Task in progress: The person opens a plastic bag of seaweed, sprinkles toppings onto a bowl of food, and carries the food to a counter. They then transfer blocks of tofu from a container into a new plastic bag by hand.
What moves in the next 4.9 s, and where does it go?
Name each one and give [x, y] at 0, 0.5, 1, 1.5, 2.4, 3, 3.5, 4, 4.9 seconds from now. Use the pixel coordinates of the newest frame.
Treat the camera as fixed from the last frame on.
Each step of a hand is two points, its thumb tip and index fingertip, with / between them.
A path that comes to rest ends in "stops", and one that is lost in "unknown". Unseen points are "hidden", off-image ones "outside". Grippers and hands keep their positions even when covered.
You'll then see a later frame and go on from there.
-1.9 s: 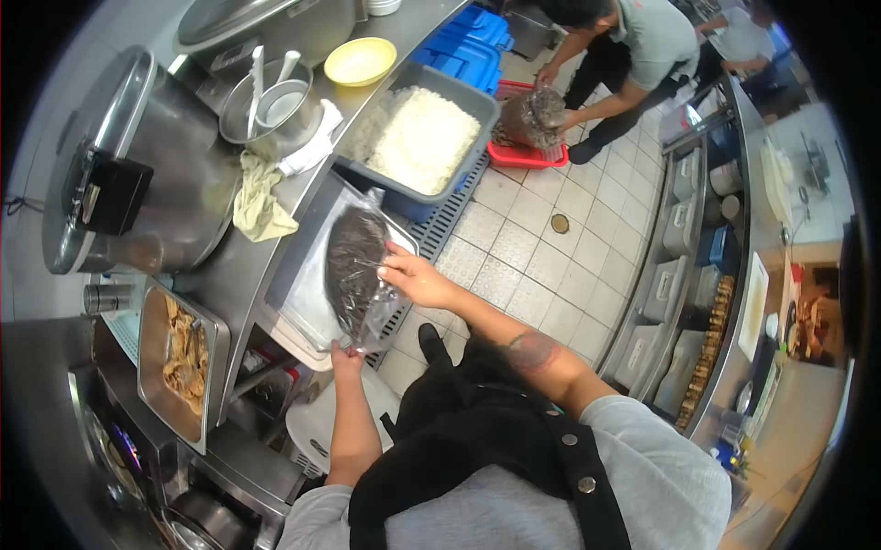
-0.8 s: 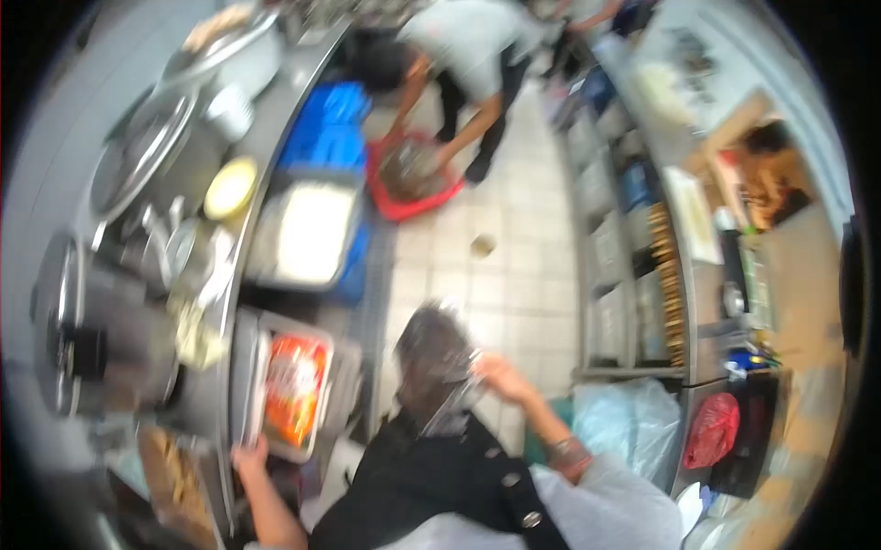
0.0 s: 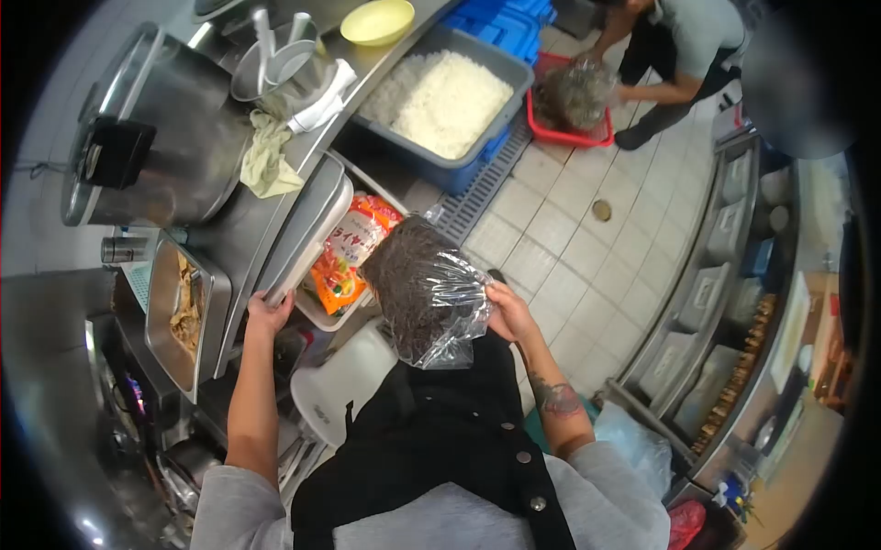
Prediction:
clear plastic bag of dark seaweed: [424, 291] [396, 286] [354, 207] hidden hidden [348, 216] [508, 308] [691, 415] [710, 481]
stacked grey and white bin lids: [304, 227] [287, 239] [302, 239] [309, 229] [313, 217] [312, 218] [336, 240] [377, 232] hidden
left hand: [264, 288]/[282, 288] [248, 306]/[268, 308] [260, 306]/[283, 310] [272, 290]/[291, 291] [274, 278]/[294, 275] [272, 278]/[295, 277] [324, 298]/[339, 298] [433, 290]/[424, 291] [625, 269]/[602, 262]
right hand: [488, 290]/[470, 283] [440, 284]/[429, 280] [368, 239]/[380, 212] [301, 247]/[300, 225] [345, 194]/[351, 180] [356, 226]/[363, 225] [543, 337]/[547, 344] [686, 464]/[679, 459] [700, 527]/[700, 529]

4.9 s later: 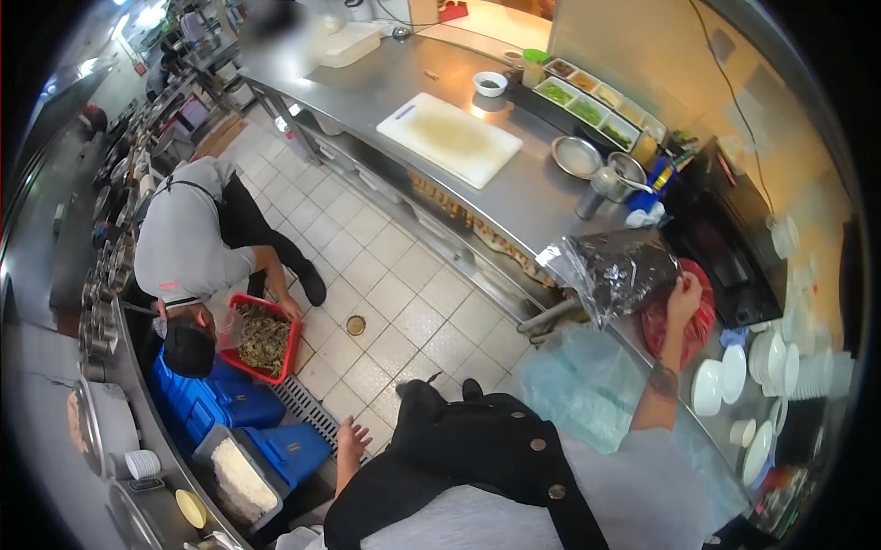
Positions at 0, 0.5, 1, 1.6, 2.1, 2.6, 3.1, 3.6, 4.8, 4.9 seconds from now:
clear plastic bag of dark seaweed: [617, 271] [614, 249] [611, 270] [605, 314] [645, 293] [638, 276] [593, 279] [597, 291] [534, 190] [534, 190]
left hand: [347, 418]/[349, 423] [319, 342]/[320, 346] [422, 283]/[421, 283] [574, 299]/[567, 297] [602, 251]/[603, 266] [603, 285]/[606, 256] [564, 242]/[589, 254] [573, 308]/[578, 295] [323, 384]/[325, 395] [310, 358]/[314, 369]
right hand: [680, 277]/[684, 274] [661, 290]/[660, 303] [577, 326]/[585, 327] [585, 365]/[590, 365] [678, 294]/[693, 277] [644, 279]/[670, 270] [681, 294]/[672, 268] [635, 315]/[647, 297] [429, 179]/[427, 158] [387, 170]/[382, 153]

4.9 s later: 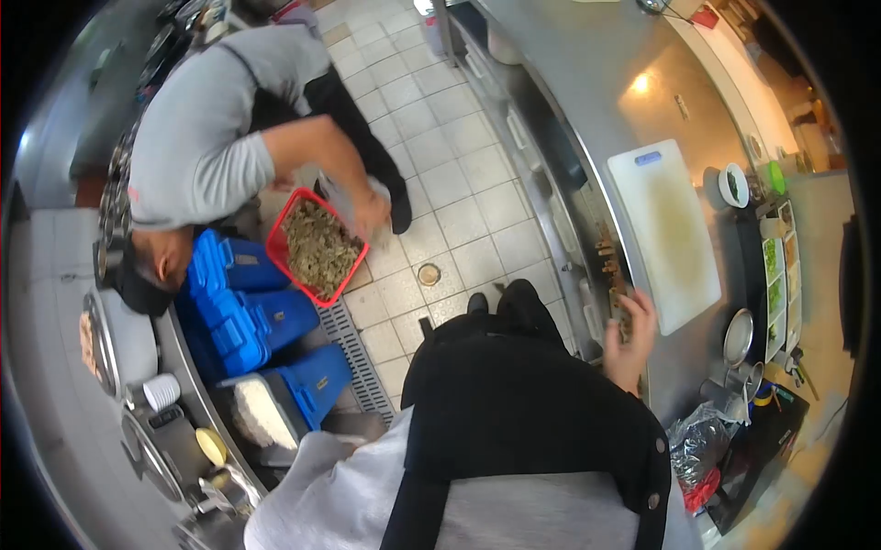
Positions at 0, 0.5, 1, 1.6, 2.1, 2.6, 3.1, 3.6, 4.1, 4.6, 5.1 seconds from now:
left hand: [391, 364]/[388, 368] [396, 212]/[398, 221] [363, 150]/[366, 162] [340, 19]/[343, 25] [315, 17]/[318, 21] outside outside outside outside unknown
right hand: [625, 324]/[635, 300] [567, 57]/[559, 41] outside outside outside outside outside outside outside unknown

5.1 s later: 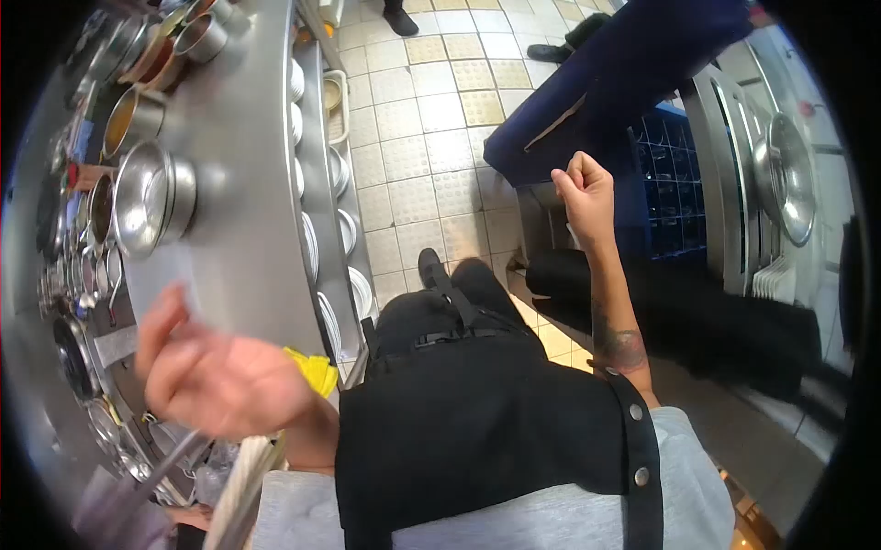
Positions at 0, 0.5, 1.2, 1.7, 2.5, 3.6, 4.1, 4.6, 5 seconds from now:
left hand: [214, 376]/[195, 339] [462, 31]/[462, 13] outside outside [437, 195]/[432, 199] outside outside outside outside
right hand: [553, 173]/[581, 192] [530, 26]/[527, 36] [566, 70]/[565, 75] [535, 21]/[535, 26] [412, 91]/[411, 87] [375, 502]/[373, 499] outside outside outside

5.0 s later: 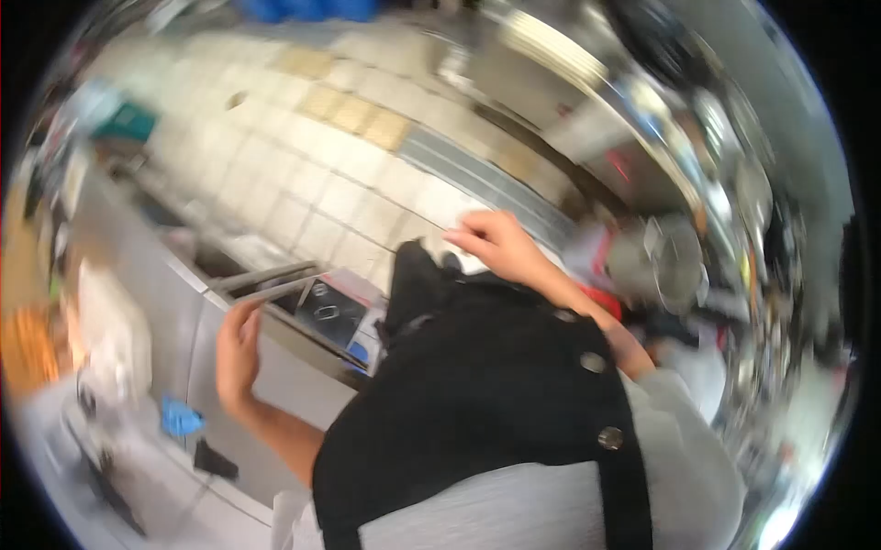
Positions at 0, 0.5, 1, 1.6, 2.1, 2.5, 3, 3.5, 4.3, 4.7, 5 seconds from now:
small knotted plastic bag with white contents: hidden [64, 343] [79, 353] [94, 341] [145, 344] [151, 369] [128, 361] hidden hidden hidden hidden
white rectangular container lid: hidden [108, 332] [108, 332] [108, 332] [110, 334] [108, 323] [89, 292] stops
wooden clothespin: hidden hidden hidden [73, 253] [73, 253] [73, 253] [73, 253] [72, 259] [67, 270] stops
left hand: [255, 316]/[259, 304] [137, 196]/[134, 197] [105, 347]/[99, 385] [91, 371]/[96, 377] [128, 376]/[131, 381] [130, 386]/[129, 395] [117, 375]/[114, 381] [98, 344]/[104, 360] [61, 404]/[62, 425] [64, 386]/[67, 408] [73, 403]/[77, 423]
right hand: [452, 239]/[470, 244] [288, 88]/[293, 90] [158, 82]/[160, 79] [75, 201]/[75, 200] [86, 283]/[92, 281] [85, 270]/[92, 268] [69, 247]/[76, 240] [71, 256]/[71, 259] [66, 269]/[65, 266] stops

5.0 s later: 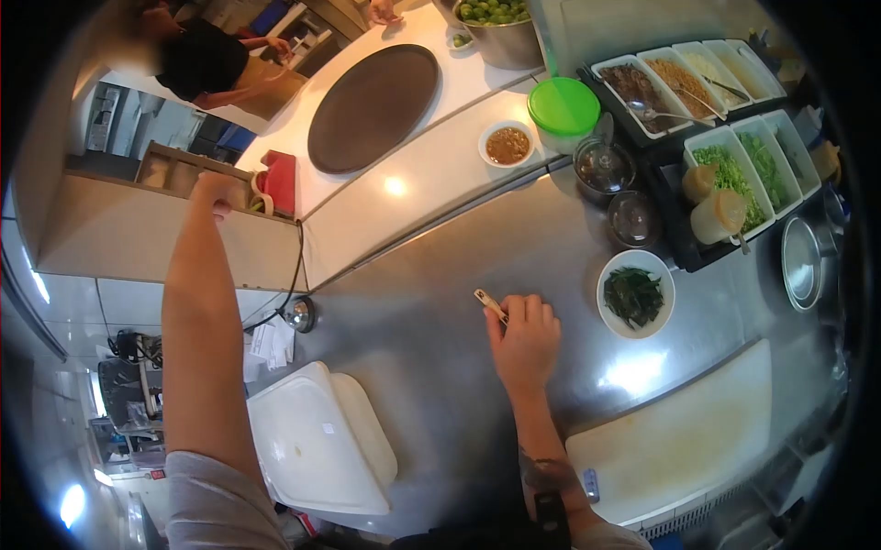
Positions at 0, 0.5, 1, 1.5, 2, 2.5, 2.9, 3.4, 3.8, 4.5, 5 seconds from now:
left hand: [234, 179]/[212, 179] [229, 176]/[213, 184] [236, 179]/[198, 174] [256, 178]/[248, 174] outside/[400, 542] outside outside outside outside outside outside
right hand: [495, 312]/[511, 313] [492, 316]/[508, 311] [492, 316]/[508, 298] [496, 317]/[508, 305] outside outside unknown

